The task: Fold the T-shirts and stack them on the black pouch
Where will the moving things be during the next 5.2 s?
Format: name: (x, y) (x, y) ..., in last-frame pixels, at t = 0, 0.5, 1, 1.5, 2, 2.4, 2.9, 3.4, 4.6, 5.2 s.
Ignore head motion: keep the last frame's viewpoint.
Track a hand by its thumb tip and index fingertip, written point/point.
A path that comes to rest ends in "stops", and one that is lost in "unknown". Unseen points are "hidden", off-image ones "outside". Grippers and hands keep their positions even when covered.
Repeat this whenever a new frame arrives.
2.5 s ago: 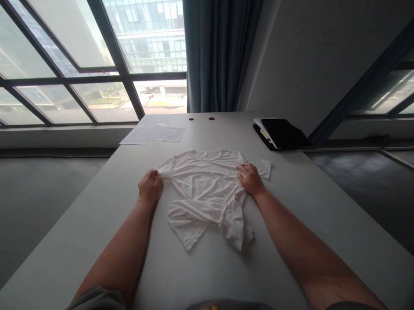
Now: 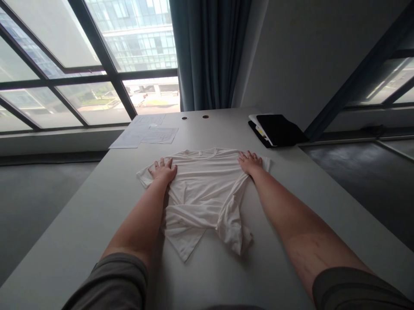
white T-shirt: (204, 193) (205, 194) (206, 192) (206, 191) (206, 190) (203, 193) (202, 194) (204, 193) (200, 196) (204, 209)
left hand: (176, 165)/(171, 159) (176, 165)/(169, 159) (194, 158)/(190, 152) (194, 158)/(189, 149) (194, 155)/(189, 148) (178, 157)/(172, 154) (160, 169)/(158, 162) (161, 170)/(158, 162) (184, 252)/(188, 229) (163, 256)/(165, 250)
right hand: (238, 159)/(241, 153) (236, 159)/(241, 152) (214, 157)/(215, 150) (212, 156)/(217, 148) (212, 155)/(216, 146) (212, 155)/(217, 147) (212, 155)/(217, 147) (238, 155)/(239, 151) (231, 227)/(222, 229) (267, 225)/(261, 227)

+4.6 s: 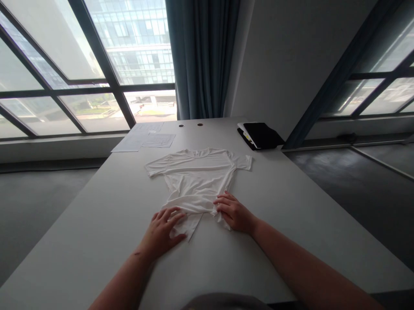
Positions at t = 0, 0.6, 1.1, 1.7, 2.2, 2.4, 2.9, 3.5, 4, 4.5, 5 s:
white T-shirt: (197, 188) (200, 196) (198, 207) (200, 207) (202, 209) (201, 210) (202, 206) (200, 201) (200, 200) stops
left hand: (183, 234)/(186, 216) (166, 234)/(167, 233) (157, 243)/(160, 242) (177, 232)/(175, 213) (182, 191)/(179, 181) (177, 174)/(169, 167) (175, 169)/(168, 163) (161, 165)/(158, 163) (156, 169)/(151, 165) (178, 203)/(180, 191) (182, 225)/(188, 220)
right hand: (222, 212)/(215, 214) (251, 208)/(247, 209) (239, 246)/(237, 240) (252, 236)/(246, 239) (233, 180)/(229, 175) (237, 169)/(235, 165) (237, 165)/(239, 160) (236, 159)/(237, 155) (239, 166)/(239, 160) (233, 195)/(226, 187) (238, 226)/(231, 220)

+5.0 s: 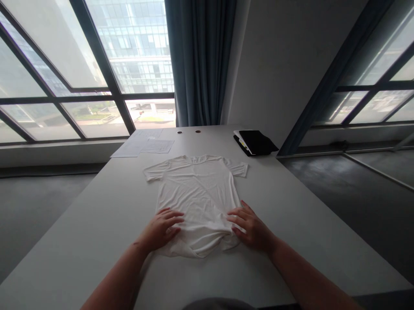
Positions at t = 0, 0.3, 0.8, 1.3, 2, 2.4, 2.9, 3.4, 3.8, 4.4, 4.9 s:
white T-shirt: (197, 201) (197, 201) (198, 208) (201, 218) (203, 221) (201, 221) (200, 222) (200, 221) (200, 219) (205, 226) (205, 223)
left hand: (179, 229)/(185, 224) (172, 253)/(170, 250) (159, 261)/(157, 264) (148, 291)/(144, 298) (145, 293)/(138, 300) (208, 265)/(208, 239) (198, 288)/(202, 251) (229, 280)/(225, 245) (218, 299)/(225, 258) (213, 223)/(212, 209) (179, 172)/(173, 167)
right hand: (233, 229)/(227, 223) (230, 247)/(225, 242) (257, 243)/(254, 245) (268, 274)/(273, 279) (281, 278)/(285, 283) (221, 252)/(214, 231) (236, 252)/(232, 230) (234, 252)/(231, 229) (243, 256)/(238, 233) (233, 210)/(232, 194) (230, 172)/(231, 166)

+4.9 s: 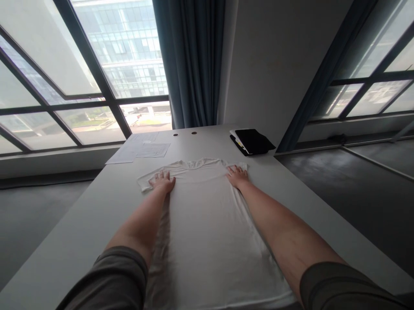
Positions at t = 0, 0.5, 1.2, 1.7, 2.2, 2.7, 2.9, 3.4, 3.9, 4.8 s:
white T-shirt: (204, 227) (202, 217) (198, 212) (195, 208) (195, 209) (195, 210) (196, 211) (196, 210) (197, 210) (195, 214)
left hand: (175, 177)/(168, 171) (174, 170)/(169, 165) (140, 192)/(139, 187) (209, 257)/(210, 232) (219, 256)/(216, 231) (222, 267)/(222, 237) (211, 262)/(209, 236) (171, 250)/(171, 229) (165, 242)/(163, 225) (142, 200)/(140, 194)
right hand: (227, 173)/(228, 167) (224, 166)/(226, 160) (238, 187)/(236, 178) (227, 257)/(217, 233) (236, 240)/(230, 220) (241, 244)/(235, 222) (245, 250)/(236, 229) (254, 246)/(242, 233) (253, 255)/(241, 235) (245, 203)/(242, 195)

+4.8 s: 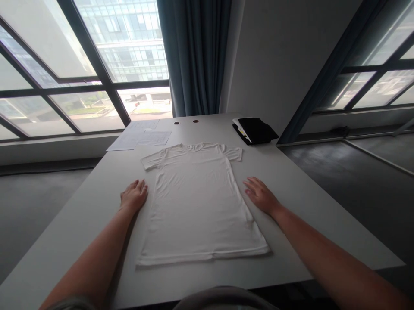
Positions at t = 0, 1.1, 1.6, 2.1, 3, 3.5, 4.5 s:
left hand: (145, 186)/(143, 180) (149, 163)/(146, 163) (148, 163)/(145, 161) (198, 154)/(196, 149) (223, 150)/(219, 146) (228, 153)/(225, 151) (237, 160)/(238, 159)
right hand: (246, 190)/(243, 183) (239, 156)/(239, 153) (238, 157)/(238, 155) (234, 155)/(235, 151) (244, 151)/(242, 148) (242, 151)/(243, 146) (246, 149)/(243, 148)

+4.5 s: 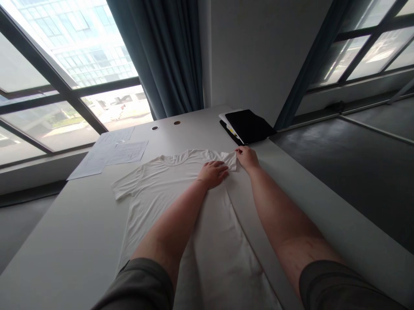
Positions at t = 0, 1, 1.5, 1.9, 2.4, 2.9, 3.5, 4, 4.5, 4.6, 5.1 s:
white T-shirt: (193, 224) (192, 224) (192, 224) (192, 223) (191, 222) (191, 221) (189, 221) (186, 221) (179, 224) stops
left hand: (227, 172)/(229, 168) (227, 174)/(228, 171) (228, 175)/(229, 171) (217, 165)/(215, 158) (209, 159)/(204, 153) (204, 156)/(199, 151) (210, 161)/(205, 153) (149, 191)/(149, 182) (119, 202)/(116, 196) (118, 202)/(116, 197) (119, 202)/(114, 193)
right hand: (237, 153)/(233, 151) (230, 151)/(230, 148) (240, 151)/(235, 146) (223, 161)/(225, 153) (226, 161)/(230, 153) (235, 159)/(238, 155) (234, 154)/(234, 151) (226, 156)/(222, 147) (201, 175)/(197, 161) (202, 174)/(199, 162) (199, 179)/(196, 168)

